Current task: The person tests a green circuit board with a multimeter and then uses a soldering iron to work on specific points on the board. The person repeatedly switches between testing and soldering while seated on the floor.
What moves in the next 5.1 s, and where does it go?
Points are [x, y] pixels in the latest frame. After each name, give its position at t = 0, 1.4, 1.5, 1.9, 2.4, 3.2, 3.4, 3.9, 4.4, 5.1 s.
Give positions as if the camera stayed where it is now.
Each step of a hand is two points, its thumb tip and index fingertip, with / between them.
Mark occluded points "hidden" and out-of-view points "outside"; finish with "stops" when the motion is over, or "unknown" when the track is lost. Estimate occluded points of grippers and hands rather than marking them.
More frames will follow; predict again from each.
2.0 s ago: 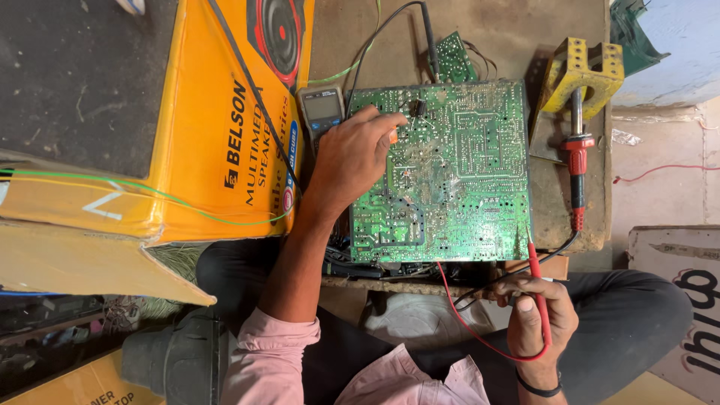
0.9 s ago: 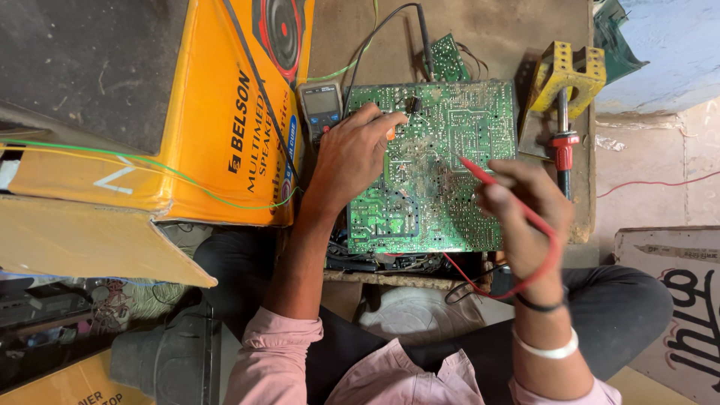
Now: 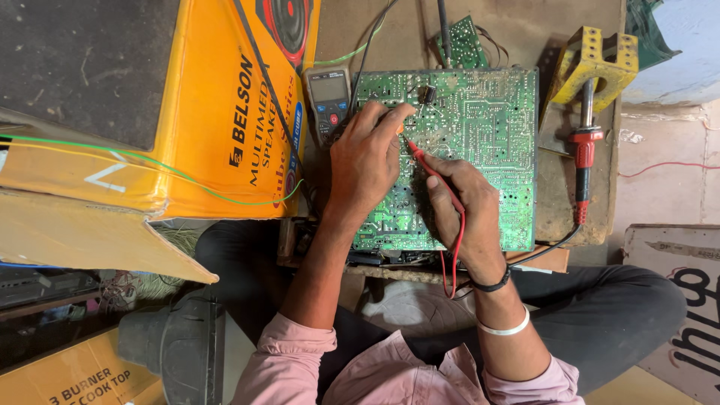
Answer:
red multimeter probe: [433, 172] [516, 183] [516, 192] [489, 176] [499, 185] [462, 190] [465, 190] [466, 190] [466, 188] [482, 185]
right hand: [433, 179]/[429, 158] [504, 177]/[504, 161] [502, 179]/[500, 166] [482, 179]/[482, 157] [498, 183]/[493, 166] [450, 202]/[450, 172] [451, 203]/[450, 171] [457, 200]/[454, 169] [457, 195]/[454, 167] [473, 187]/[472, 165]

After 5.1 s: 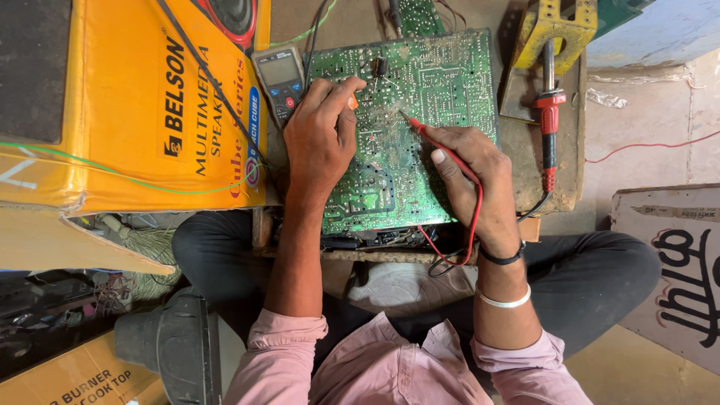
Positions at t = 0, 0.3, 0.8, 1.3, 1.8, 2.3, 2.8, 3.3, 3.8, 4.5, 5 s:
red multimeter probe: [443, 149] [441, 147] [461, 148] [454, 147] [454, 137] [452, 138] [463, 137] [464, 134] [455, 133] [455, 126] [444, 127]
right hand: [434, 152]/[431, 130] [434, 151]/[429, 126] [459, 144]/[450, 127] [452, 144]/[443, 129] [447, 137]/[450, 121] [442, 140]/[442, 122] [455, 135]/[456, 120] [453, 135]/[456, 118] [447, 138]/[459, 127] [457, 134]/[457, 122] [444, 139]/[446, 123]

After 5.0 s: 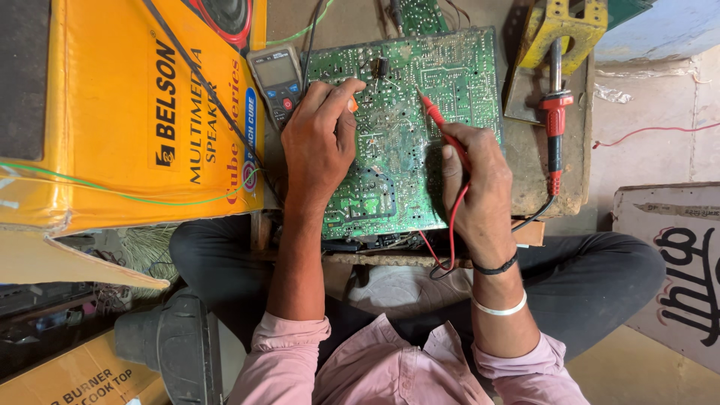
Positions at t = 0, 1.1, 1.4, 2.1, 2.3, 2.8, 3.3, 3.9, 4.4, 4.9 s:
red multimeter probe: [446, 133] [441, 138] [441, 139] [501, 163] [480, 167] [473, 166] [483, 176] [479, 172] [483, 178] [491, 182]
right hand: [446, 145]/[448, 128] [432, 153]/[466, 101] [433, 153]/[476, 98] [489, 141]/[495, 135] [474, 153]/[460, 131] [467, 156]/[447, 141] [480, 166]/[452, 154] [477, 163]/[452, 150] [483, 169]/[455, 166] [488, 170]/[462, 172]

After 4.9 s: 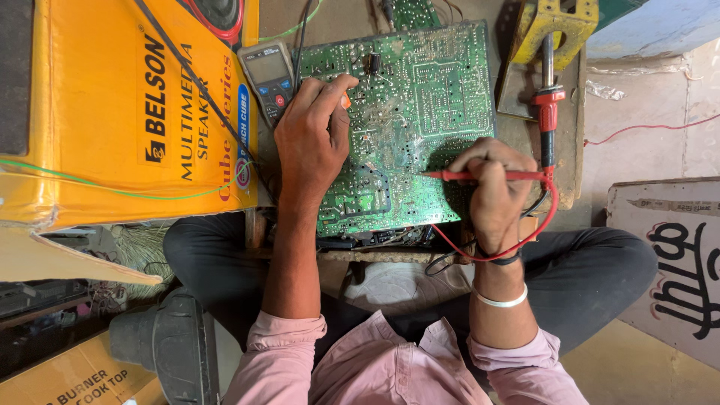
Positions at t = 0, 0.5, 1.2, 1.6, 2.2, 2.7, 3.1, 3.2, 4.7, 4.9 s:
red multimeter probe: [486, 175] [476, 175] [475, 177] [480, 180] [513, 195] [475, 250] [474, 250] [475, 250] [483, 248] [483, 255]
left hand: [338, 98]/[351, 77] [337, 98]/[350, 77] [339, 101]/[351, 78] [339, 101]/[350, 79] [338, 100]/[348, 83] [342, 104]/[354, 85] [343, 104]/[354, 88] [343, 103]/[354, 86] [360, 87]/[371, 77] [359, 94]/[369, 75]
right hand: [483, 163]/[457, 166] [474, 164]/[449, 166] [473, 166]/[450, 170] [479, 168]/[456, 174] [507, 177]/[487, 183] [463, 241]/[459, 232] [465, 245]/[457, 236] [468, 248]/[460, 240] [459, 232]/[466, 226] [461, 237]/[467, 234]

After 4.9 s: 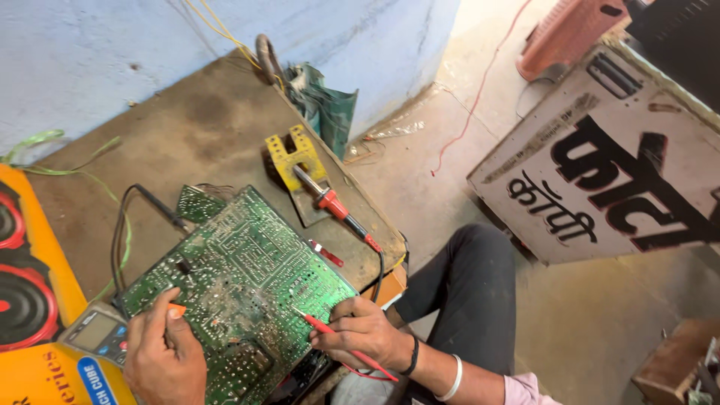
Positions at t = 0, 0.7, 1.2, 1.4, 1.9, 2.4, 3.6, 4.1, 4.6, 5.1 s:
left hand: [174, 311]/[174, 292] [174, 313]/[176, 293] [172, 313]/[173, 291] [172, 311]/[172, 291] [173, 313]/[172, 291] [170, 312]/[172, 292] [169, 314]/[171, 294] [168, 314]/[171, 294] [166, 317]/[167, 296] [162, 333]/[162, 308]
right hand: [321, 344]/[316, 341] [317, 347]/[315, 343] [315, 350]/[317, 341] [314, 350]/[314, 340] [311, 347]/[312, 341] [309, 348]/[309, 343] [312, 350]/[303, 345] [313, 346]/[301, 339] [312, 347]/[299, 343] [323, 349]/[313, 348]

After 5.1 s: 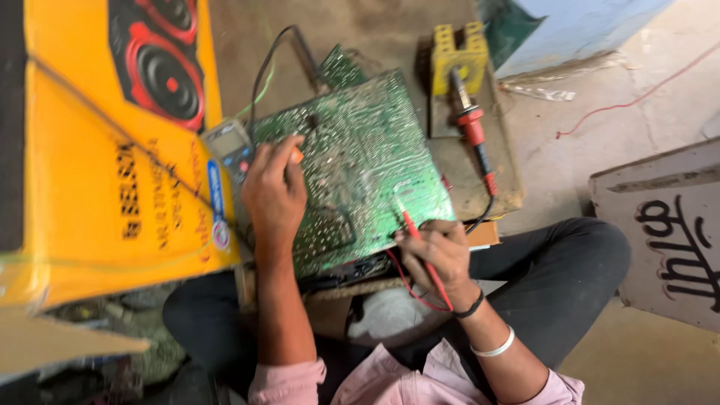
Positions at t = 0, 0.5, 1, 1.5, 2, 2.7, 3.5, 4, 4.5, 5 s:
red multimeter probe: [425, 256] [419, 255] [419, 250] [425, 171] [419, 192] [428, 193] [439, 184] [428, 185] [425, 173] [437, 182]
left hand: [289, 159]/[298, 138] [288, 159]/[292, 140] [289, 160]/[292, 141] [288, 161]/[292, 140] [295, 167]/[294, 142] [293, 166]/[294, 144] [297, 162]/[287, 165] unknown
right hand: [405, 249]/[402, 242] [398, 257]/[392, 241] [400, 252]/[395, 237] [446, 187]/[421, 150] [398, 187]/[400, 177] [412, 182]/[407, 176] [420, 174]/[409, 174] [413, 175]/[399, 182] [411, 166]/[402, 165] [419, 170]/[418, 168]

